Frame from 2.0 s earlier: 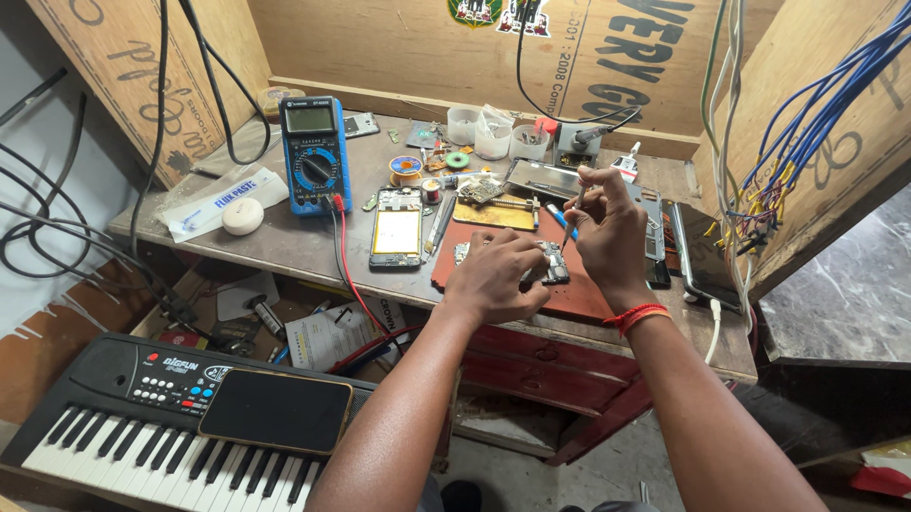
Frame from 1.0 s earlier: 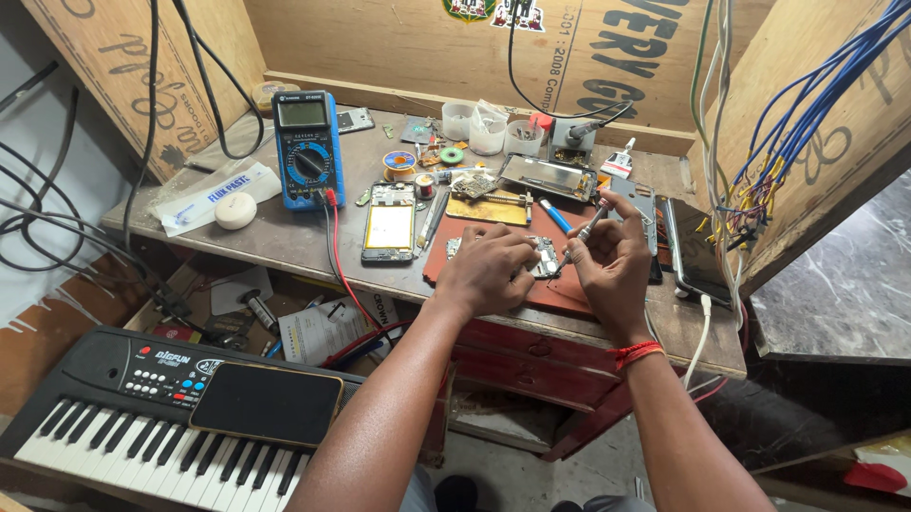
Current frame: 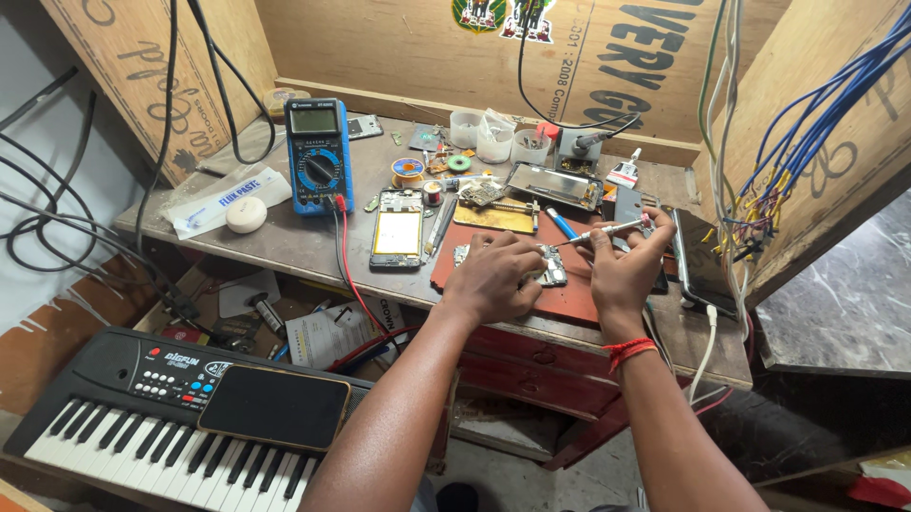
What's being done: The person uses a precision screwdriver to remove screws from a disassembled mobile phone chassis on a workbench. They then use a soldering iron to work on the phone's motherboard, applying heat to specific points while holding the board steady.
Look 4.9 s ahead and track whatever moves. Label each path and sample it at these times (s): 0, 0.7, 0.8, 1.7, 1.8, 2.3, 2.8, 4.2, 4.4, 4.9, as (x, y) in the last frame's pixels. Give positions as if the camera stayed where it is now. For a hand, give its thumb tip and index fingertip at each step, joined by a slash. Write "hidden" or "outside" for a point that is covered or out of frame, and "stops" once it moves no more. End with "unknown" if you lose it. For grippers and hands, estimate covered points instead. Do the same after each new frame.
silver precision screwdriver: (604, 230) (601, 234) (601, 234) (601, 233) (599, 233) (572, 221) (563, 214) stops
right hand: (595, 229)/(640, 209) (592, 231)/(635, 209) (592, 231)/(634, 209) (592, 230)/(635, 203) (591, 230)/(633, 201) (569, 228)/(587, 182) (558, 217)/(564, 175) (556, 208)/(566, 175) (550, 214)/(568, 176) (550, 216)/(564, 176)

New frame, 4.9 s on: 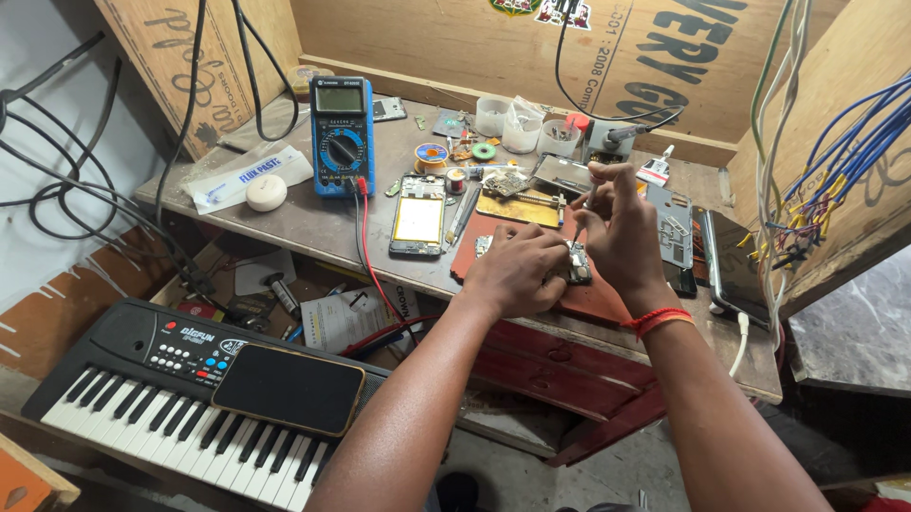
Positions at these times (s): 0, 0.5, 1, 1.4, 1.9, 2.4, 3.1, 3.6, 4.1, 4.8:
silver precision screwdriver: (588, 209) (586, 208) (590, 210) (590, 209) (599, 209) (642, 250) (638, 254) (639, 243) stops
right hand: (575, 211)/(593, 170) (572, 207)/(594, 166) (576, 210)/(603, 171) (576, 210)/(600, 171) (584, 209)/(614, 171) (636, 250)/(679, 211) (631, 251)/(675, 214) (631, 237)/(679, 218) (624, 237)/(669, 217) (624, 236)/(669, 217)

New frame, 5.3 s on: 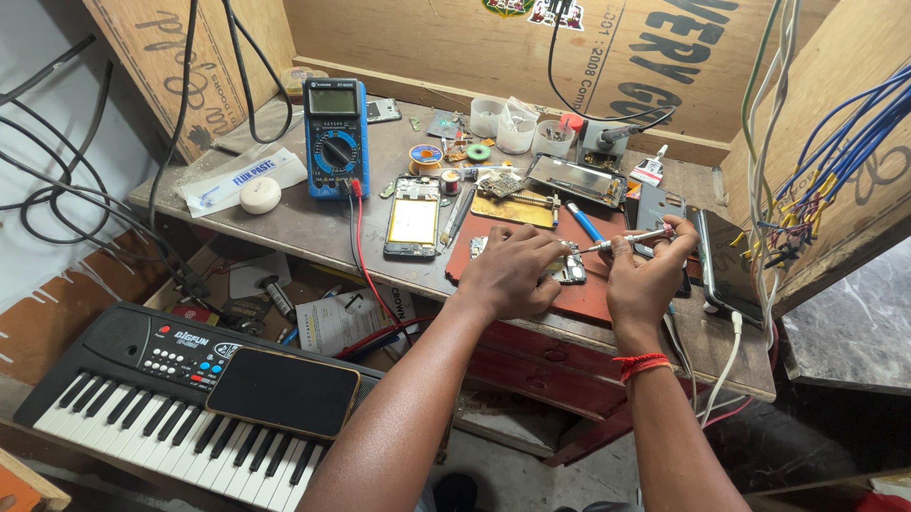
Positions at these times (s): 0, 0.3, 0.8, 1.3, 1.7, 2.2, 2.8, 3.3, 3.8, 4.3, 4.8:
silver precision screwdriver: (626, 242) (630, 242) (635, 240) (620, 235) (618, 237) (606, 232) (588, 215) (578, 213) (582, 215) stops
right hand: (620, 236)/(666, 216) (624, 236)/(669, 218) (629, 235)/(678, 217) (613, 234)/(655, 203) (614, 236)/(655, 205) (608, 236)/(638, 194) (588, 211)/(598, 160) (576, 214)/(577, 164) (573, 221)/(582, 166) (580, 222)/(590, 168) (572, 228)/(598, 178)

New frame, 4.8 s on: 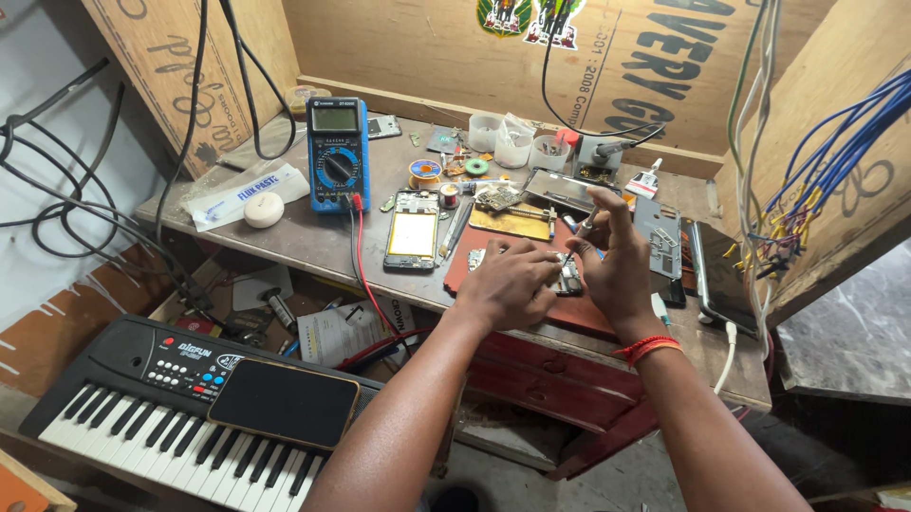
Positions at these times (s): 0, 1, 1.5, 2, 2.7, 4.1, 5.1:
silver precision screwdriver: (582, 233) (618, 228) stops
left hand: (548, 293)/(556, 267) (546, 288)/(547, 247) (545, 295)/(545, 257) (547, 297)/(545, 256) (547, 294)/(547, 252) (560, 299)/(549, 262) (494, 308)/(477, 245)
right hand: (569, 240)/(594, 192) (606, 230)/(647, 192) (602, 230)/(649, 192) (609, 229)/(657, 195) (612, 227)/(658, 193) (613, 227)/(663, 192) (607, 230)/(655, 194)

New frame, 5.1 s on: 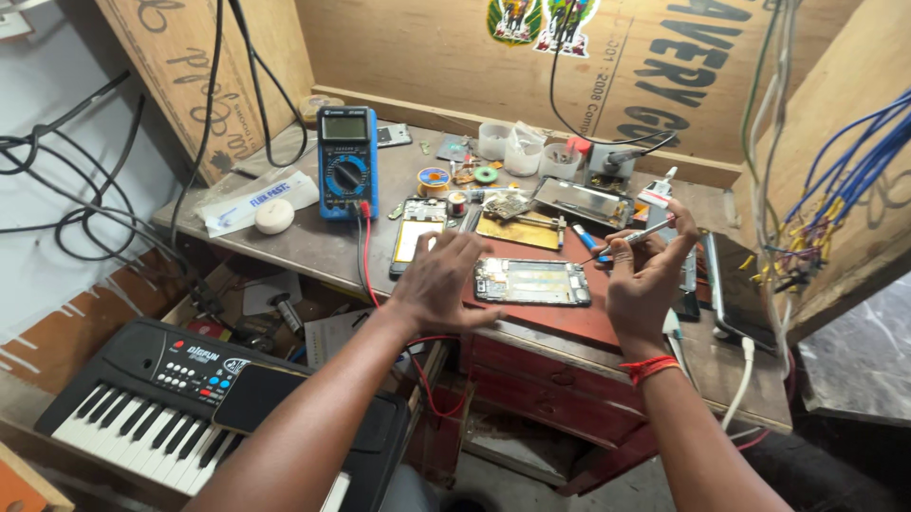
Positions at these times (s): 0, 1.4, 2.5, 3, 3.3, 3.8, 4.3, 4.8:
left hand: (502, 317)/(486, 254) (508, 313)/(507, 267) (498, 312)/(500, 261) (505, 324)/(497, 264) (506, 324)/(500, 262) (505, 324)/(497, 259) (506, 320)/(498, 259) (504, 321)/(499, 270)
right hand: (619, 240)/(668, 203) (621, 238)/(666, 202) (633, 240)/(689, 204) stops

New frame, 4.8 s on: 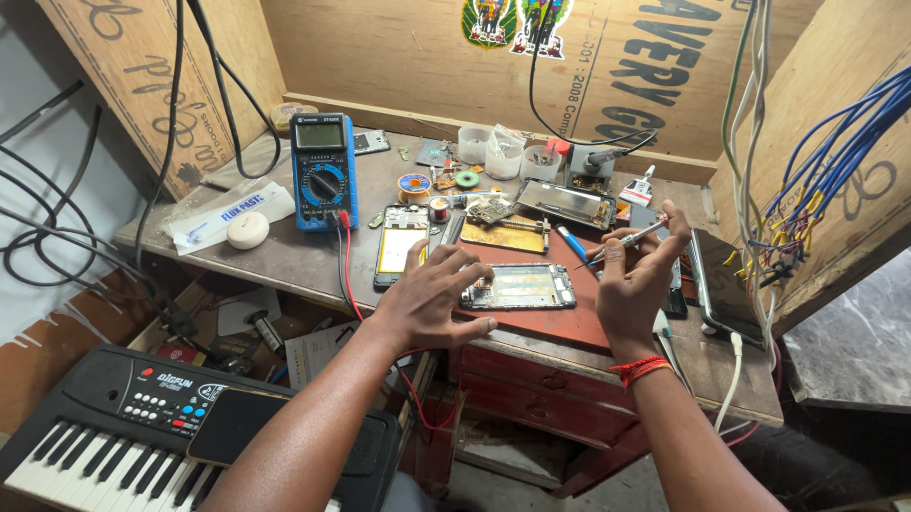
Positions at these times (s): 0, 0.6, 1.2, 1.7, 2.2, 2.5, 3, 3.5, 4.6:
silver precision screwdriver: (623, 243) (625, 243) (617, 245) (593, 271) (585, 269) (583, 270) (587, 268) (633, 240) (610, 270)
left hand: (493, 328)/(485, 276) (495, 329)/(483, 267) (490, 314)/(471, 239) (489, 313)/(472, 246) (491, 314)/(471, 246) (491, 311)/(472, 246) (494, 313)/(474, 248) (491, 309)/(472, 244) (562, 328)/(552, 260)
right hand: (615, 241)/(667, 202) (616, 241)/(667, 203) (604, 247)/(623, 220) (584, 270)/(595, 258) (589, 272)/(597, 266) (580, 270)/(577, 262) (589, 285)/(602, 274) (623, 233)/(630, 239) (592, 250)/(579, 249)

